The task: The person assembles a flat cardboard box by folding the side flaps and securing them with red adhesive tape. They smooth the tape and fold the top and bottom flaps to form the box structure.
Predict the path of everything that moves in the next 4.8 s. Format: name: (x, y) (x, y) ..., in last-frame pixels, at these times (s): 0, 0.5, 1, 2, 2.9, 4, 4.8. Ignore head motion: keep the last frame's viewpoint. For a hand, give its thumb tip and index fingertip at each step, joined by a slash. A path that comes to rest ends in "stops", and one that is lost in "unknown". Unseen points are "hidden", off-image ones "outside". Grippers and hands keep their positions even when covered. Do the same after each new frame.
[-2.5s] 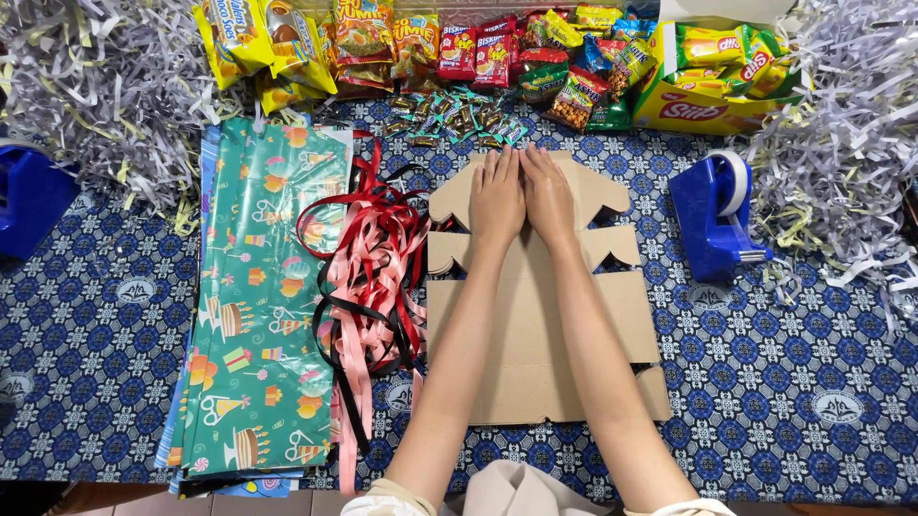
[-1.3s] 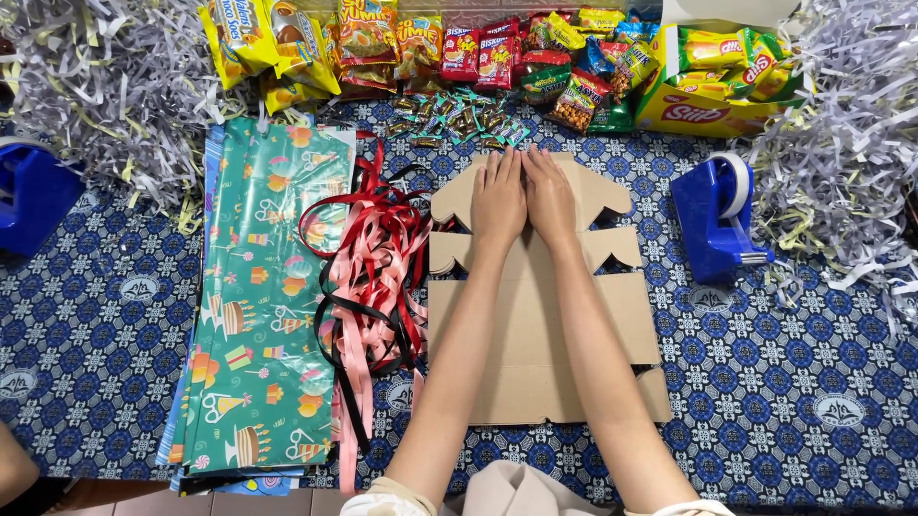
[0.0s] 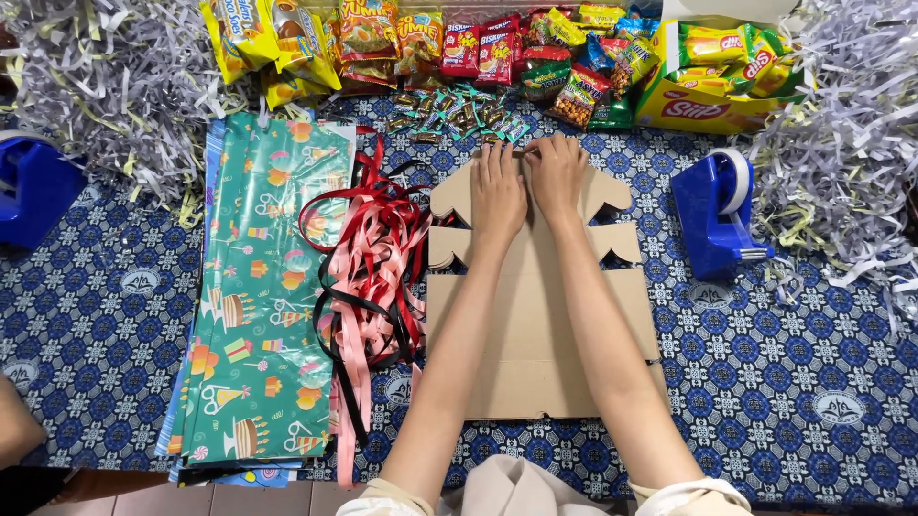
flat brown cardboard box blank with red printed side: (538, 278) (535, 274) (524, 247) (527, 203) (522, 185) (531, 185) (531, 178)
left hand: (520, 180)/(511, 147) (470, 133)/(467, 119) (414, 241)/(443, 233) (444, 257)/(441, 224) (447, 229)/(436, 197) (465, 237)/(444, 201) (507, 291)/(518, 256)
right hand: (527, 158)/(532, 153) (542, 139)/(543, 142) (568, 106)/(567, 110) (564, 50)/(550, 58) (519, 106)/(515, 90) (557, 301)/(532, 265) (559, 283)/(531, 251)

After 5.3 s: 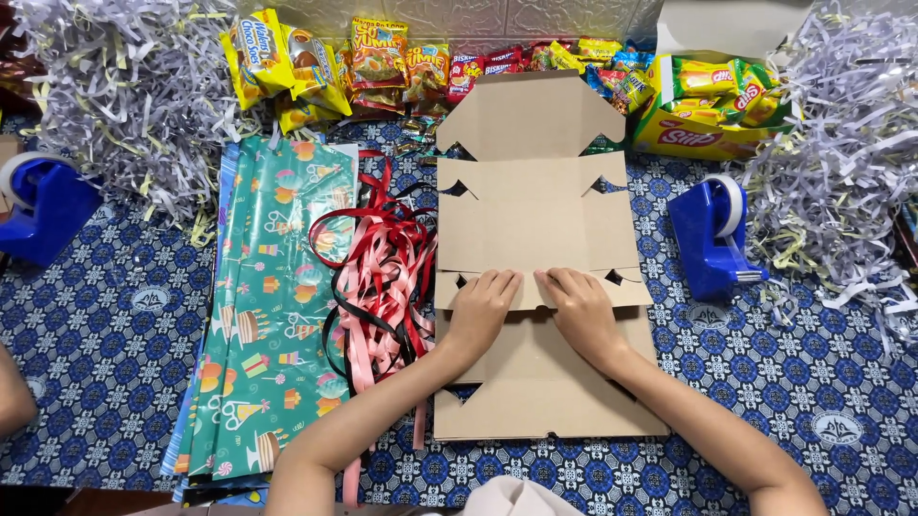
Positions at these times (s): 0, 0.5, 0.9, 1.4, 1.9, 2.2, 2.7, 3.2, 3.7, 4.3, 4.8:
left hand: (503, 290)/(517, 277) (501, 282)/(516, 277) (516, 277)/(510, 280) (504, 269)/(502, 283) (509, 273)/(508, 251) (508, 270)/(511, 230) (509, 264)/(515, 221) (508, 257)/(511, 223) (529, 278)/(525, 240) (529, 296)/(520, 254) (523, 297)/(519, 254)
right hand: (560, 289)/(541, 278) (557, 286)/(544, 277) (558, 283)/(545, 279) (556, 279)/(545, 270) (539, 272)/(538, 257) (537, 273)/(535, 241) (532, 272)/(532, 228) (527, 268)/(520, 225) (525, 269)/(520, 226) (524, 270)/(528, 230) (536, 282)/(523, 260)

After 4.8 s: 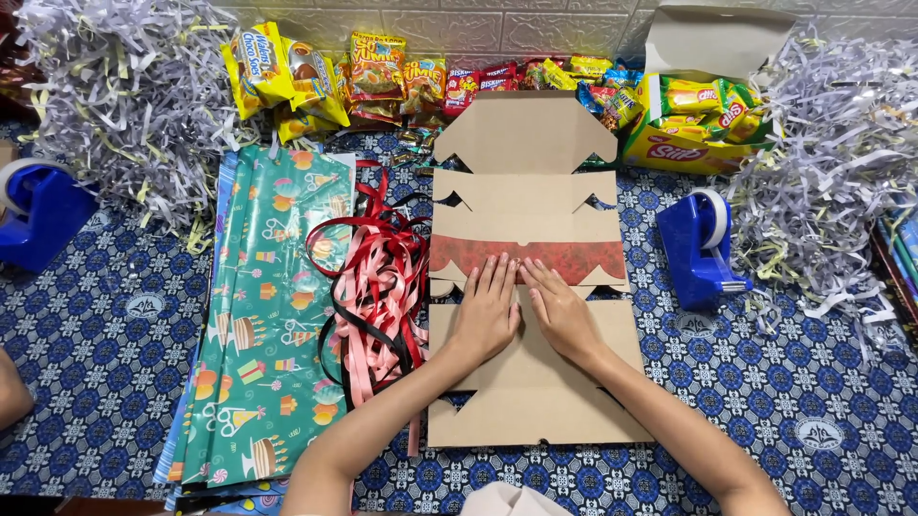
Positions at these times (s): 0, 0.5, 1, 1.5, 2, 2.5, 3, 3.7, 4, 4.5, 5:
left hand: (517, 306)/(514, 264) (514, 307)/(514, 262) (515, 308)/(514, 263) (515, 309)/(515, 264) (524, 307)/(539, 275) (517, 306)/(528, 283) (485, 299)/(490, 280) (491, 289)/(474, 275) (543, 310)/(538, 267) (538, 308)/(533, 266) (532, 312)/(525, 264)
right hand: (531, 292)/(518, 270) (526, 297)/(511, 274) (538, 301)/(526, 276) (564, 296)/(547, 277) (566, 301)/(557, 274) (568, 300)/(558, 273) (569, 300)/(558, 274) (570, 302)/(560, 274) (570, 302)/(560, 275) (547, 305)/(544, 273) (532, 310)/(524, 276)

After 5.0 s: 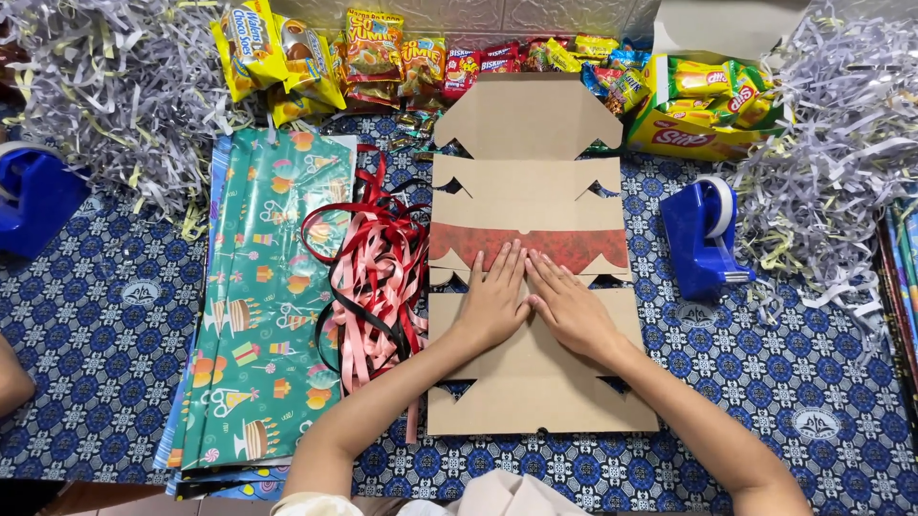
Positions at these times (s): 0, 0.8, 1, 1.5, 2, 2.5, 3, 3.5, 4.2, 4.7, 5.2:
left hand: (531, 301)/(524, 253) (537, 299)/(527, 252) (537, 298)/(527, 252) (537, 299)/(527, 252) (537, 299)/(546, 262) (514, 301)/(523, 269) (486, 299)/(490, 270) (474, 294)/(474, 270) (514, 283)/(504, 259) (530, 292)/(529, 252) (529, 293)/(528, 252)
right hand: (531, 300)/(523, 265) (558, 279)/(543, 255) (568, 274)/(552, 250) (584, 266)/(574, 241) (554, 284)/(550, 252) (555, 282)/(549, 252) stops

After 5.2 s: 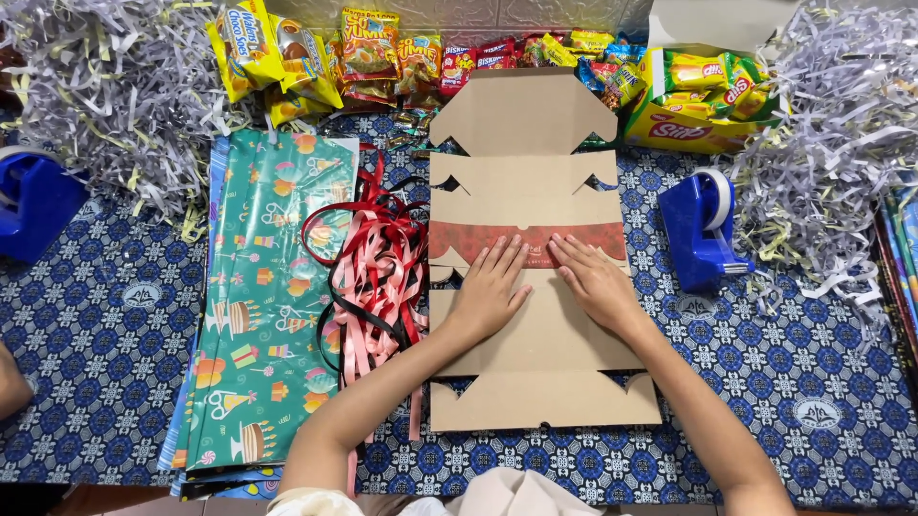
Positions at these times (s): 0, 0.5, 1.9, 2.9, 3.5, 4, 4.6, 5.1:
left hand: (530, 288)/(527, 248) (528, 289)/(517, 243) (509, 260)/(505, 225) (503, 264)/(483, 222) (485, 258)/(465, 221) (494, 257)/(463, 220) (506, 262)/(463, 221) (485, 254)/(461, 221)
right hand: (560, 271)/(547, 246) (565, 268)/(556, 241) (508, 270)/(507, 237) (546, 257)/(542, 226) (561, 257)/(569, 223) (546, 254)/(569, 223) (531, 259)/(572, 222) (556, 253)/(570, 225)

